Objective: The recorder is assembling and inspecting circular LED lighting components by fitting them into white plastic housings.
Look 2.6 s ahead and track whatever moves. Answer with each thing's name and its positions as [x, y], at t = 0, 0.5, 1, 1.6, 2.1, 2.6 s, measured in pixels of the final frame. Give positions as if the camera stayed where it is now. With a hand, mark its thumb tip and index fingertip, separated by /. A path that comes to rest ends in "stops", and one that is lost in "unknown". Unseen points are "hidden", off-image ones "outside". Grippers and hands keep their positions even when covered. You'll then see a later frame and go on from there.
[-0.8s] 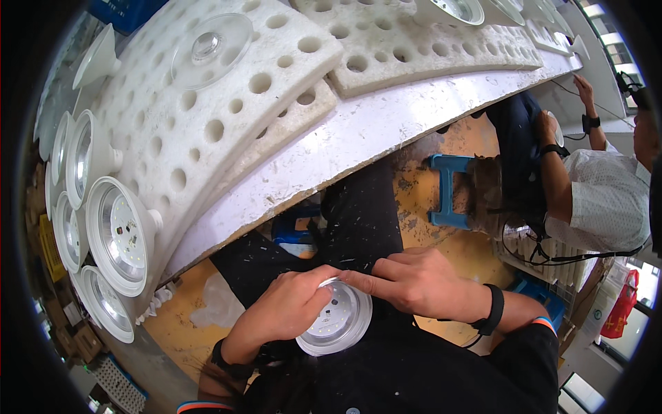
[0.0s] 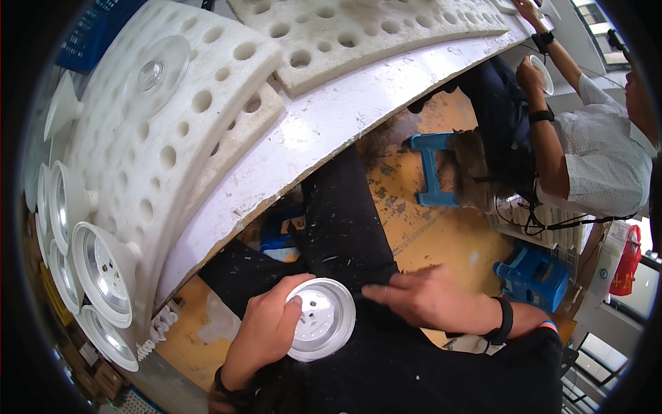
white round LED lamp housing: [318, 319] [312, 315] [321, 326] [311, 308] [299, 256] hidden
thin metal hand tool: hidden [328, 270] [315, 195] [302, 96] [289, 111] hidden
left hand: [296, 300]/[308, 279] [286, 306]/[295, 279] [284, 330]/[308, 284] [277, 333]/[300, 270] [298, 292]/[296, 267] [296, 281]/[293, 259]
right hand: [396, 305]/[370, 287] [335, 297]/[332, 270] [324, 277]/[324, 272] [333, 130]/[313, 91] [320, 135]/[295, 114] [330, 135]/[319, 122]

